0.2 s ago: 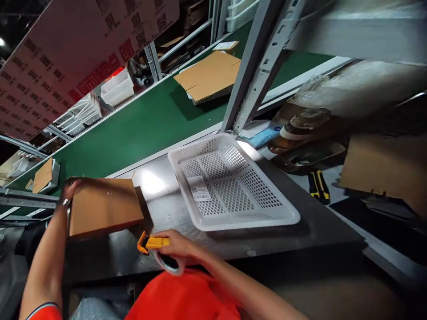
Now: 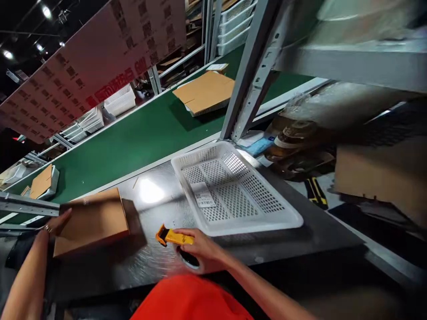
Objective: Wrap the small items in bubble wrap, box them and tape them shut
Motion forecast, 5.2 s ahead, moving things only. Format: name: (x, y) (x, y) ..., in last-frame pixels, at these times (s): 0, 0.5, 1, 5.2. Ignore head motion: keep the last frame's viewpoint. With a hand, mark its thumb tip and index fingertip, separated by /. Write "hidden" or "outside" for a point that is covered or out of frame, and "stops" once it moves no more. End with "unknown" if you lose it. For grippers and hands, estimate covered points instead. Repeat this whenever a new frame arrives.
brown cardboard box: (113, 214) (125, 219) (135, 223) (126, 244)
yellow tape dispenser with tape roll: (181, 246) (171, 246) (160, 245) (205, 274)

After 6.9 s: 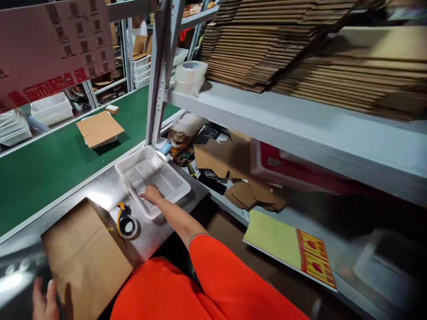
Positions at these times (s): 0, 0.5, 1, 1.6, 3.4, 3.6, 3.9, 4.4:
white shipping label: (141, 189) (143, 199) (192, 270) (243, 301) outside outside (125, 289) (70, 265)
left hand: (57, 279)/(37, 273) (131, 237)/(121, 210) (195, 270)/(185, 268) (227, 281)/(212, 277) (245, 292)/(253, 296) (224, 297)/(225, 293) (126, 288)/(132, 299) (95, 268)/(98, 261)
right hand: (135, 194)/(143, 188) (147, 204)/(146, 203) (196, 267)/(188, 262) outside/(226, 301) (252, 292)/(241, 279) unknown

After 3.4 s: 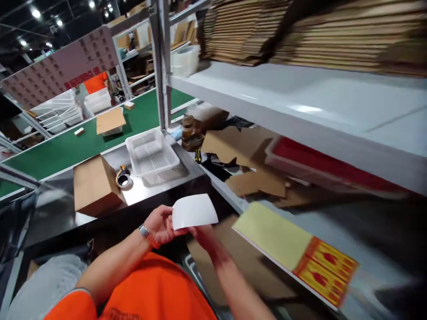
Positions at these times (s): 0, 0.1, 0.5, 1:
white shipping label: (194, 212) (172, 197) (115, 177) (99, 177)
left hand: (174, 208)/(177, 210) (159, 206)/(160, 205) (110, 194)/(111, 196) (101, 185)/(103, 184)

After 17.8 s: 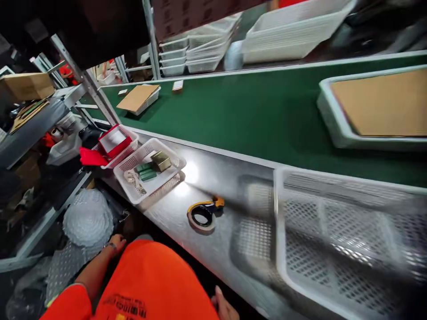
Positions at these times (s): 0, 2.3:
left hand: (126, 241)/(126, 240) (84, 314)/(83, 310)
right hand: (217, 282)/(219, 305) (119, 272)/(129, 265)

